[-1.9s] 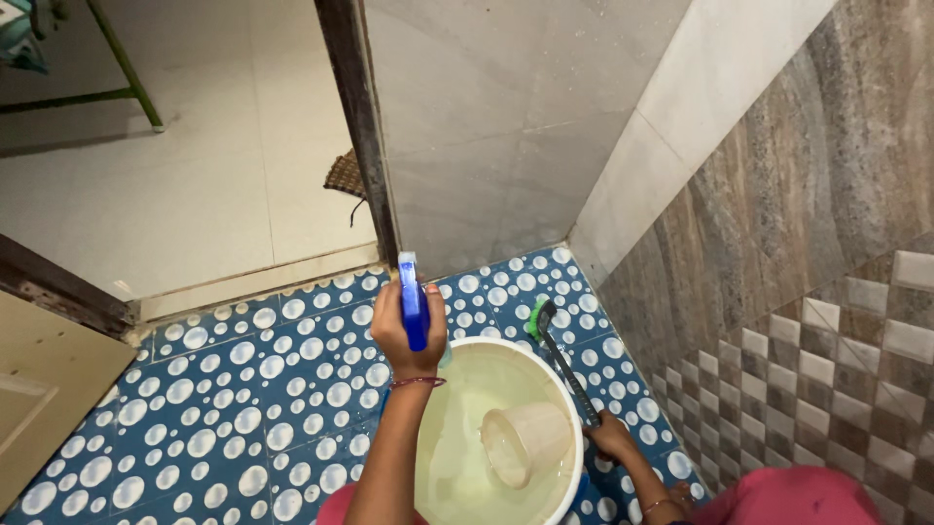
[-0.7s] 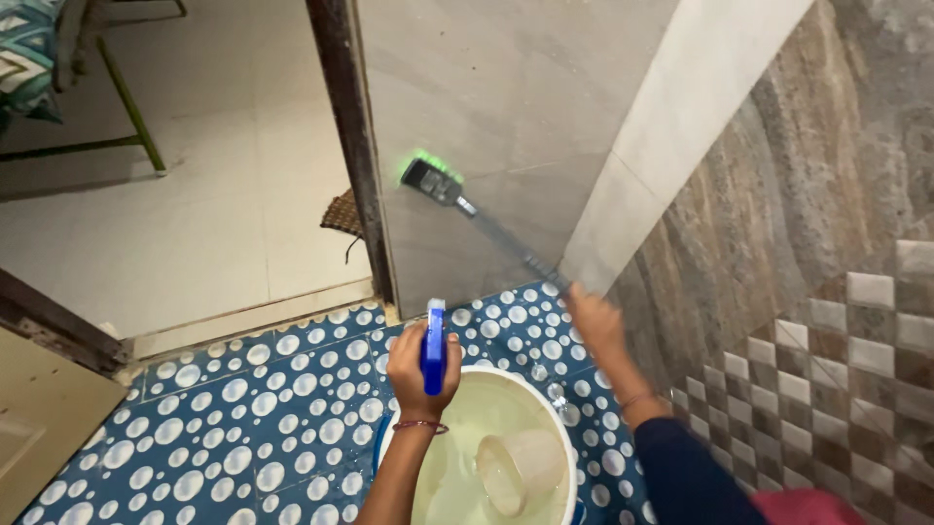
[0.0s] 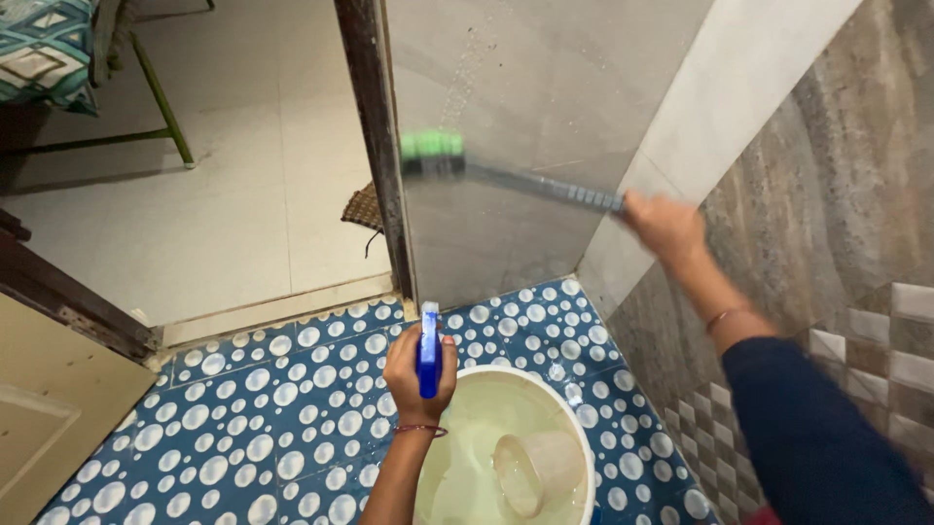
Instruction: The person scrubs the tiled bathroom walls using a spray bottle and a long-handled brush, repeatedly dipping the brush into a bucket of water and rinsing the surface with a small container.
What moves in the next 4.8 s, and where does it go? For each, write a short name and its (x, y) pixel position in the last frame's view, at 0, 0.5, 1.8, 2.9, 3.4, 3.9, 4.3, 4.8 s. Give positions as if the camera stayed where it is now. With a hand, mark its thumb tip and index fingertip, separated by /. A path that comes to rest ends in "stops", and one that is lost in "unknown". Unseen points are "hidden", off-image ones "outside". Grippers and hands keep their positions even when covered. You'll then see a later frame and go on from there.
spray bottle with blue trigger head: (429, 359) (437, 352) (463, 359) (529, 348) (572, 293) (529, 377) (505, 392) (492, 375)
long-handled brush with green bristles: (528, 182) (553, 230) (653, 118) (601, 361) (616, 380) (608, 276) (679, 85) (640, 174)
left hand: (447, 337)/(436, 327) (454, 333)/(446, 327) (481, 338)/(474, 325) (548, 325)/(544, 316) (592, 286)/(580, 285) (544, 344)/(532, 329) (517, 364)/(512, 350) (498, 366)/(490, 340)
right hand: (620, 213)/(640, 208) (627, 244)/(647, 233) (622, 185)/(627, 205) (607, 433)/(619, 431) (609, 427)/(613, 439) (614, 328)/(606, 343) (655, 168)/(646, 186) (625, 244)/(633, 254)

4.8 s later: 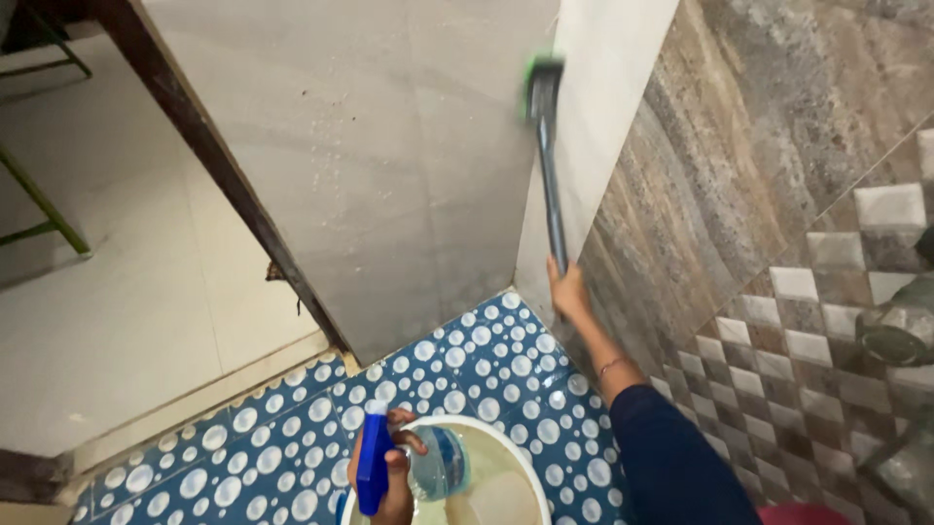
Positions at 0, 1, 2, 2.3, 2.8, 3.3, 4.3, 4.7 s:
spray bottle with blue trigger head: (397, 461) (390, 458) (389, 460) (385, 457) (375, 451) (300, 408) (276, 451) (333, 519)
long-handled brush with green bristles: (550, 182) (560, 97) (557, 187) (340, 239) (339, 168) (500, 311) (405, 224) (345, 9)
left hand: (397, 454)/(396, 414) (385, 443)/(383, 413) (392, 442)/(391, 412) (387, 435)/(388, 410) (379, 428)/(379, 405) (316, 374)/(318, 371) (275, 412)/(274, 390) (340, 489)/(336, 458)
right hand: (548, 257)/(560, 264) (548, 194)/(560, 210) (539, 270)/(554, 282) (434, 306)/(459, 301) (422, 264)/(450, 264) (535, 382)/(548, 391) (485, 296)/(509, 290) (437, 132)/(472, 127)

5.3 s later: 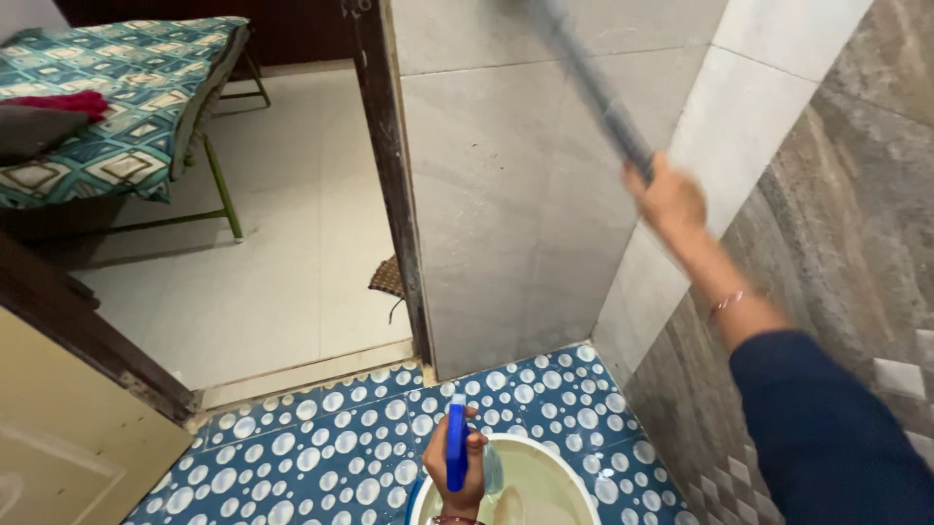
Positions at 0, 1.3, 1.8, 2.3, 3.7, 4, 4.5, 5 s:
spray bottle with blue trigger head: (464, 451) (477, 442) stops
long-handled brush with green bristles: (591, 88) (480, 155) (593, 281) (564, 272) (593, 138) (576, 291) (571, 291) (585, 198)
left hand: (476, 425)/(469, 411) (485, 421)/(480, 402) (488, 424)/(482, 404) (500, 422)/(493, 405) (490, 431)/(487, 413) stops
right hand: (624, 179)/(649, 185) (555, 232)/(577, 237) (605, 340)/(621, 347) (586, 333)/(601, 336) (584, 245)/(597, 263) (587, 352)/(603, 362) (578, 354)/(593, 364) (594, 295)/(613, 301)

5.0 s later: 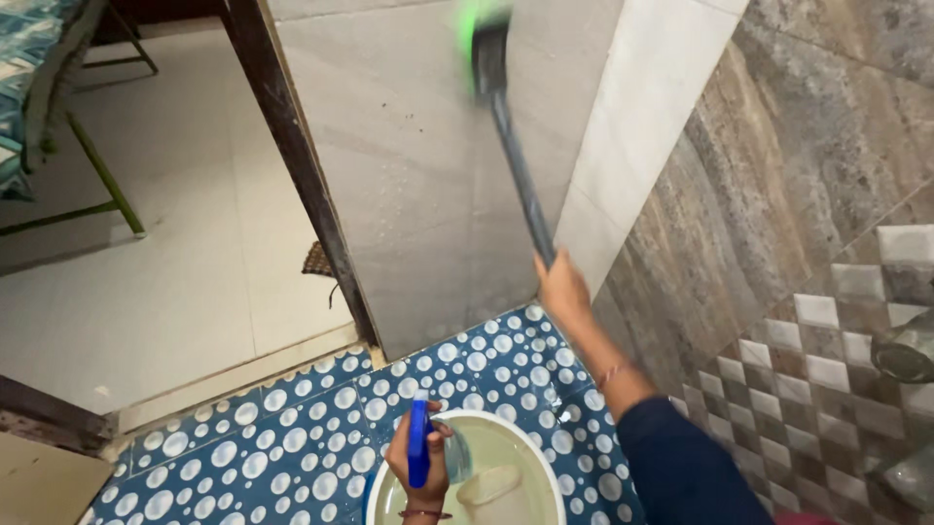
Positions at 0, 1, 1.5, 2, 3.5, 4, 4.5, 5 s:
spray bottle with blue trigger head: (429, 445) (427, 447) (420, 443) (419, 461) (389, 479) (390, 474) (402, 460) (425, 450)
long-handled brush with green bristles: (517, 163) (530, 278) (532, 282) (586, 362) (500, 288) (478, 253) (539, 372) (533, 364)
left hand: (439, 426)/(435, 405) (440, 426)/(432, 407) (433, 415)/(426, 405) (430, 428)/(431, 434) (407, 448)/(395, 435) (406, 442)/(397, 433) (418, 429)/(411, 434) (444, 424)/(436, 429)
right hand: (537, 264)/(557, 267) (510, 318)/(510, 343) (520, 322)/(520, 347) (591, 409)/(593, 425) (554, 294)/(568, 282) (553, 289)/(572, 278) (586, 399)/(607, 392) (592, 392)/(605, 380)

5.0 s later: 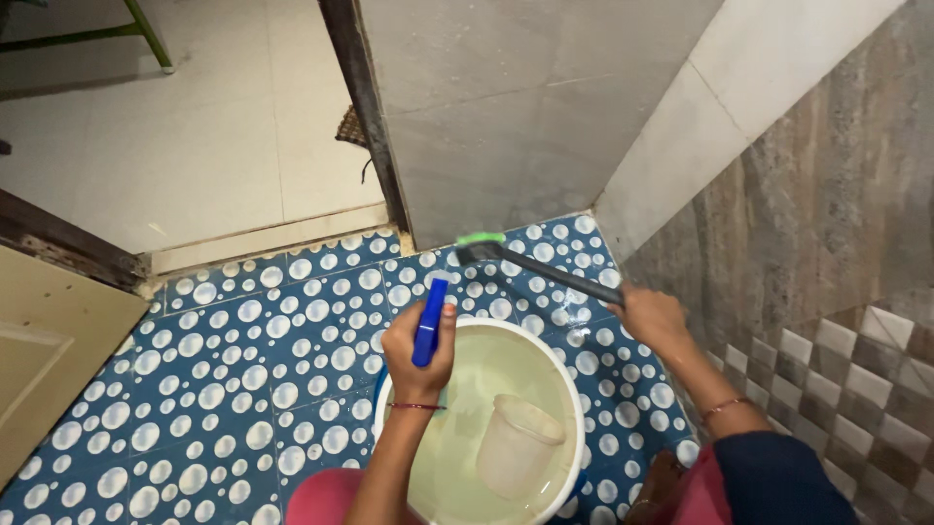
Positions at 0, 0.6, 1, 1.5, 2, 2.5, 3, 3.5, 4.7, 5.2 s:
spray bottle with blue trigger head: (429, 327) (420, 335) (419, 332) (408, 339) (405, 341) (405, 333) (403, 334) (405, 332) stops
long-handled brush with green bristles: (552, 273) (612, 203) (512, 231) (568, 243) (598, 245) (551, 243) (490, 241) (492, 244) (490, 233) (560, 207)
left hand: (451, 304)/(443, 310) (441, 309)/(432, 303) (438, 306)/(429, 300) (431, 314)/(420, 304) (427, 315)/(422, 309) (421, 308)/(421, 302) (421, 310)/(416, 301) (425, 308)/(415, 297) (417, 302)/(412, 295) (417, 300)/(412, 294)
right hand: (608, 308)/(624, 299) (648, 265)/(664, 270) (564, 275)/(583, 273) (596, 267)/(613, 268) (610, 269)/(628, 274) (577, 267)/(598, 271) (527, 262)/(545, 259) (527, 261)/(550, 263) (536, 257)/(556, 256) (604, 253)/(628, 259)

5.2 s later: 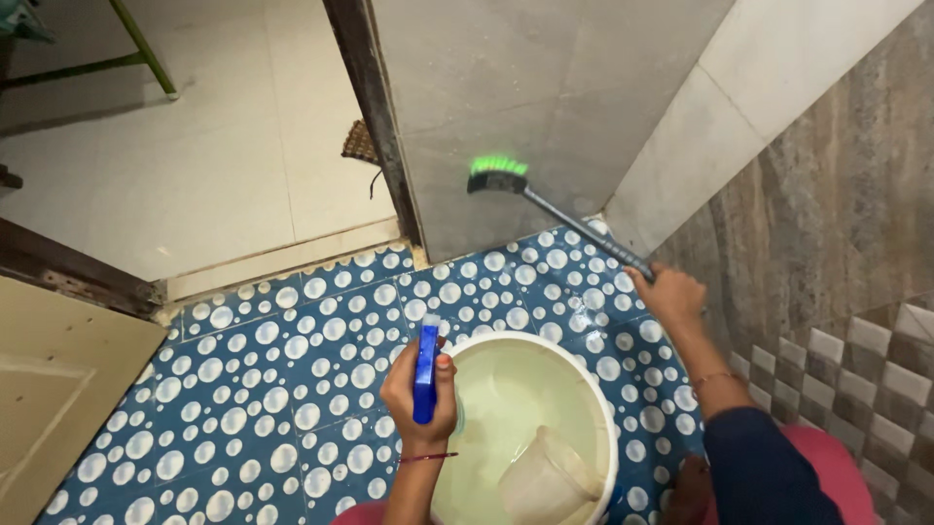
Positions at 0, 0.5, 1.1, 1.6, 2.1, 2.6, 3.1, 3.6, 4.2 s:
spray bottle with blue trigger head: (428, 378) (427, 379) (435, 377) (447, 375) (474, 372) (478, 394) (572, 321) (565, 307) (562, 338)
long-handled brush with green bristles: (578, 227) (594, 248) (598, 226) (575, 250) (621, 321) (639, 312) (644, 281) (646, 280) (624, 273)
left hand: (445, 349)/(438, 340) (441, 354)/(436, 344) (451, 348)/(448, 340) (462, 346)/(455, 338) (487, 335)/(481, 350) (486, 344)/(484, 352) (590, 289)/(573, 276) (579, 299)/(561, 295) (602, 352)/(547, 347)
right hand: (628, 275)/(651, 279) (620, 266)/(644, 266) (622, 230)/(638, 231) (590, 257)/(609, 256) (655, 376)/(666, 384) (657, 359)/(655, 353) (661, 319)/(661, 309) (665, 318)/(665, 311) (647, 314)/(644, 313)

